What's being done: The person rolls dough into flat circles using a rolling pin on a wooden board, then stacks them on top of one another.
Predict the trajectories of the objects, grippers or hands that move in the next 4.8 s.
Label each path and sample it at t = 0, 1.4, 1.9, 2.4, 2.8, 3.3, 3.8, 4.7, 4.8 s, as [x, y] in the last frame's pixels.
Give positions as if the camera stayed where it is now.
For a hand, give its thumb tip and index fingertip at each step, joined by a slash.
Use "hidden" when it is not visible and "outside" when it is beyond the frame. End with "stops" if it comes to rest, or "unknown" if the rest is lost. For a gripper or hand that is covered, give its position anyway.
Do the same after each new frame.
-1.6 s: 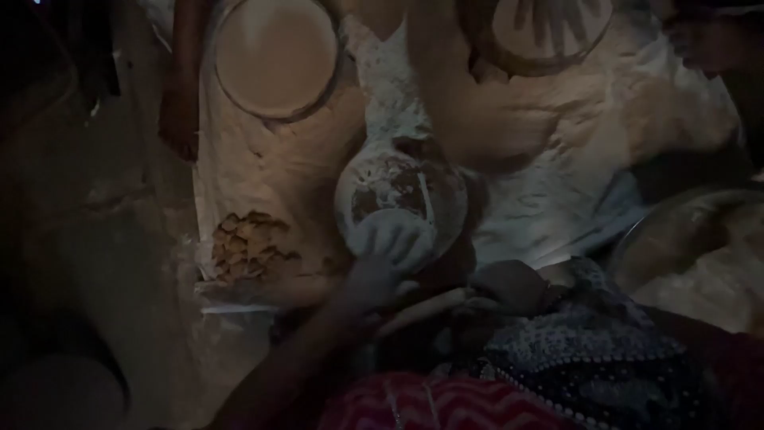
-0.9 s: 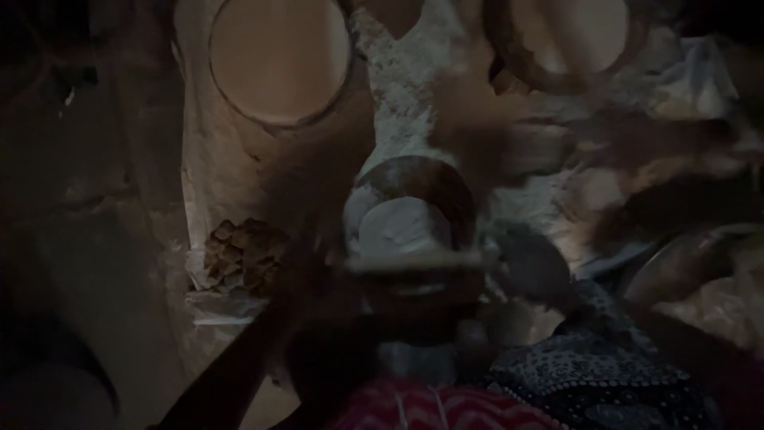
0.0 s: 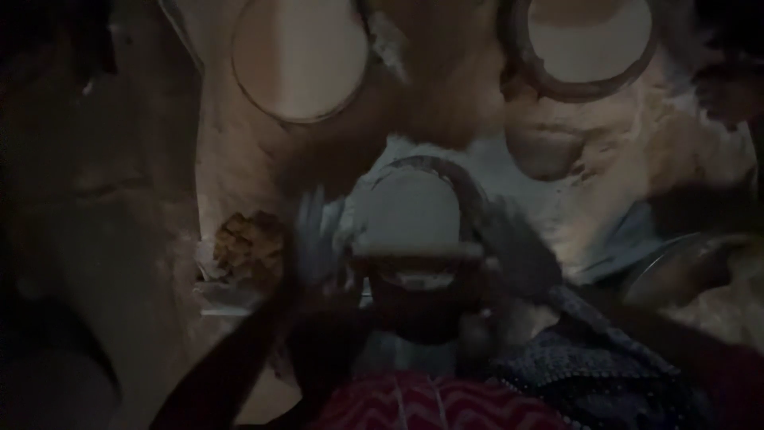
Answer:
wooden rolling pin: [415, 252] [423, 210] [422, 210] [428, 297] [432, 299] [421, 236] [419, 236] [430, 262] [428, 240]
flat dough round: [412, 221] [412, 221] [412, 221] [405, 247] [413, 248] [414, 237] [414, 237] [423, 229] [422, 228]
left hand: [358, 218]/[345, 168] [348, 175]/[326, 124] [345, 279]/[329, 237] [413, 281]/[434, 246] [444, 261]/[437, 217] [352, 178]/[336, 141] [348, 197]/[330, 155] [384, 237]/[366, 196] [363, 181]/[342, 138]
right hand: [484, 255]/[476, 216] [504, 195]/[505, 175] [494, 196]/[497, 164] [503, 302]/[487, 282] [499, 296]/[493, 283] [503, 196]/[503, 177] [510, 206]/[498, 185] [507, 283]/[510, 267] [507, 239]/[516, 225]

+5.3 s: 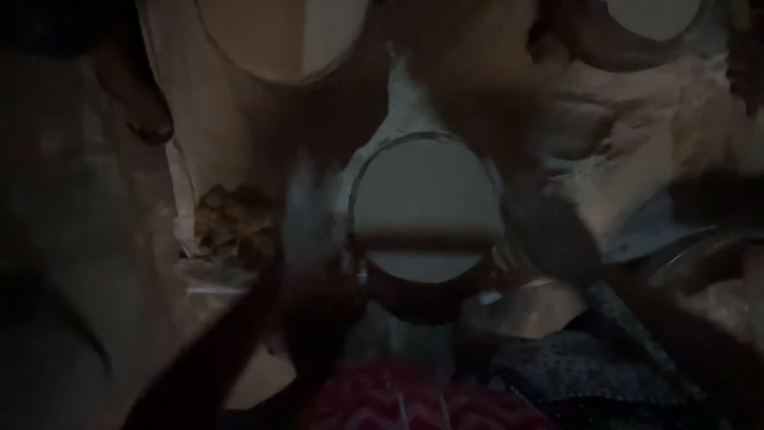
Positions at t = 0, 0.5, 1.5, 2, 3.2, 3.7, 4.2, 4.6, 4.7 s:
wooden rolling pin: [427, 235] [424, 276] [438, 172] [437, 291] hidden hidden hidden hidden hidden
flat dough round: [426, 209] [426, 209] [426, 209] [433, 217] [442, 173] [446, 181] [382, 204] [409, 197] [414, 213]
left hand: [348, 201]/[330, 162] [378, 262]/[379, 222] [335, 116]/[313, 64] [371, 228]/[360, 196] [451, 185]/[456, 148] [471, 203]/[476, 165] [378, 225]/[376, 195] [362, 205]/[390, 187] [388, 215]/[409, 196]
right hand: [512, 222]/[517, 201] [513, 289]/[498, 265] [527, 156]/[536, 133] [523, 305]/[518, 293] [448, 207]/[448, 153] [475, 190]/[490, 145] [485, 182]/[436, 167] [462, 228]/[446, 192] [458, 236]/[444, 196]

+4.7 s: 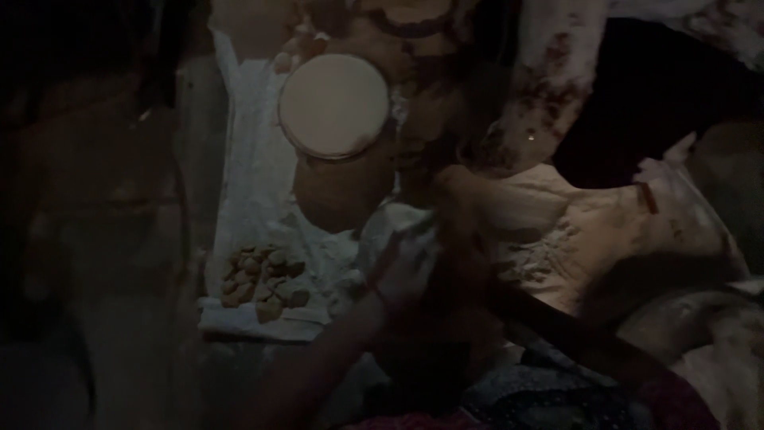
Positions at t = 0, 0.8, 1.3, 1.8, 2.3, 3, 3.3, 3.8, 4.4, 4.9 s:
flat dough round: [418, 245] [438, 235] [399, 238] [375, 189] [334, 110] [340, 107] [333, 98] [336, 109] stops
left hand: [397, 244]/[416, 234] [433, 224]/[429, 194] [406, 249]/[414, 216] [383, 188]/[388, 165] [354, 113]/[336, 75] [320, 80]/[295, 53] [354, 140]/[347, 105] [338, 143]/[333, 120] [311, 87]/[299, 59] [331, 90]/[315, 60]
right hand: [448, 249]/[440, 221] [462, 217]/[460, 185] [464, 220]/[463, 189] [505, 245]/[501, 226] [506, 259]/[501, 240] [531, 278]/[528, 258] [526, 285]/[523, 263] [519, 288]/[516, 266] [525, 295]/[526, 271] [526, 294]/[528, 270]

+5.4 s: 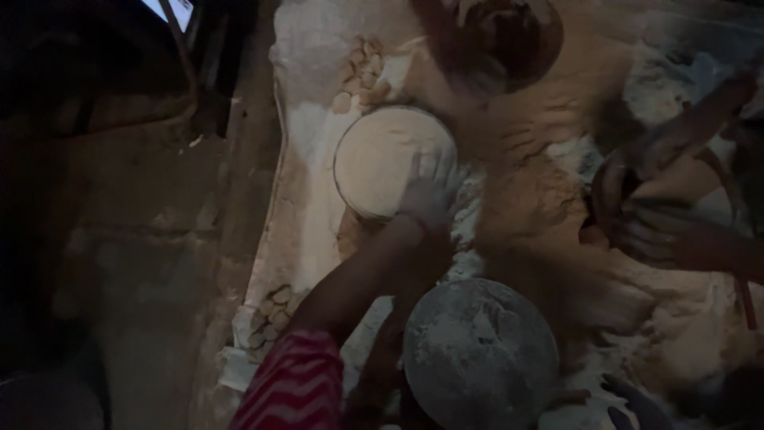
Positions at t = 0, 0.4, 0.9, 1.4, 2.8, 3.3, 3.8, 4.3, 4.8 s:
small dough piece: hidden hidden [298, 337] [356, 337] outside outside [430, 399] [355, 336] [379, 302]
left hand: [459, 194]/[459, 161] [375, 267]/[354, 225] [323, 359]/[318, 342] [361, 316]/[369, 314] [408, 370]/[432, 306] [376, 428]/[372, 334] [443, 349]/[464, 326] [364, 306]/[378, 285] [400, 307]/[386, 286]
right hand: [599, 395]/[599, 362] [571, 381]/[569, 353] [540, 402]/[516, 374] [447, 418]/[409, 376] outside/[323, 426] outside/[351, 370] [414, 372]/[403, 330] [569, 367]/[561, 341] outside/[554, 417]

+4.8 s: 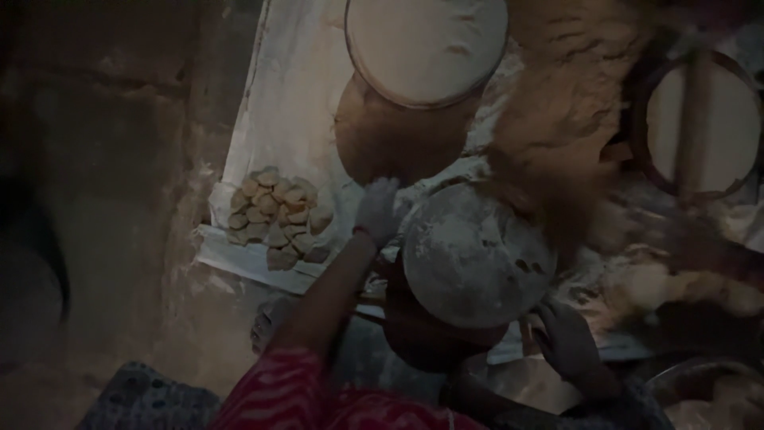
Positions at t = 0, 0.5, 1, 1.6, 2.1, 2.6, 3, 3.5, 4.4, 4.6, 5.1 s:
wooden rolling pin: [451, 313] [449, 326] [455, 325] [498, 265] [488, 269] [491, 254] [489, 278] [490, 251] [480, 296] [490, 305] [454, 349]
small dough piece: [388, 193] [392, 219] [456, 265] [507, 280] [507, 280] [507, 280] [507, 280] [507, 280] [507, 280] [514, 264] [568, 320]
left hand: [405, 203]/[394, 181] [407, 219]/[403, 204] [476, 284]/[490, 236] [417, 233]/[426, 181] [415, 233]/[421, 175] [415, 202]/[413, 144] [404, 238]/[407, 173] [412, 186]/[409, 127] [430, 251]/[425, 217] [486, 216]/[480, 194] [470, 288]/[493, 290]
right hand: [534, 332]/[534, 306] [527, 333]/[522, 315] [511, 334]/[512, 311] [562, 282]/[573, 260] [560, 272]/[567, 245] [553, 269]/[562, 234] [541, 293]/[556, 254] [550, 264]/[554, 231] [534, 326]/[536, 311] [536, 330]/[536, 321] [509, 361]/[512, 356]

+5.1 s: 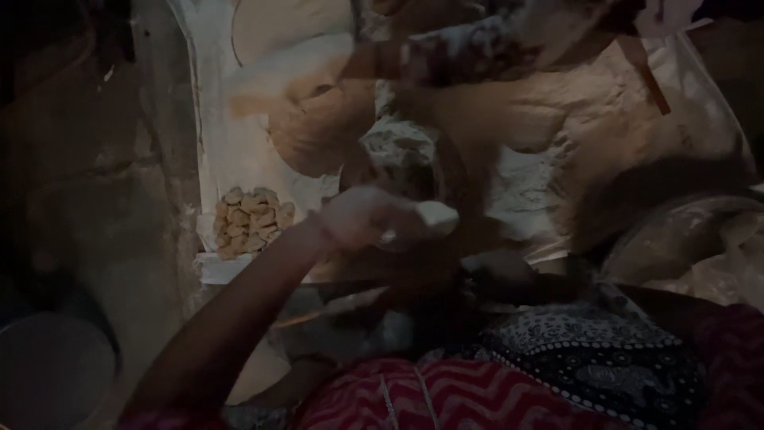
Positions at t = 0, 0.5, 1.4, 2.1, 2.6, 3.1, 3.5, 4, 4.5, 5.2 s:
wooden rolling pin: [400, 290] [409, 295] [405, 175] [403, 218] [406, 270] [408, 281] [404, 207] [410, 217] [409, 250] [408, 221]
small dough piece: [427, 220] [423, 216] [391, 187] [391, 187] [398, 177] [397, 195] stops
left hand: [389, 230]/[410, 224] [443, 242]/[462, 210] [330, 129]/[301, 75] [331, 201]/[310, 149] [417, 209]/[442, 170] [442, 215]/[442, 168] [335, 176]/[317, 126] [333, 206]/[309, 153] [353, 249]/[347, 212] [340, 220]/[322, 176]
right hand: [466, 284]/[470, 279] [475, 295]/[472, 281] [486, 139]/[487, 110] [475, 222]/[469, 179] [475, 269]/[464, 250] [479, 276]/[464, 256] [492, 184]/[492, 161] [482, 170]/[490, 141] [480, 262]/[466, 230] [495, 223]/[491, 210]

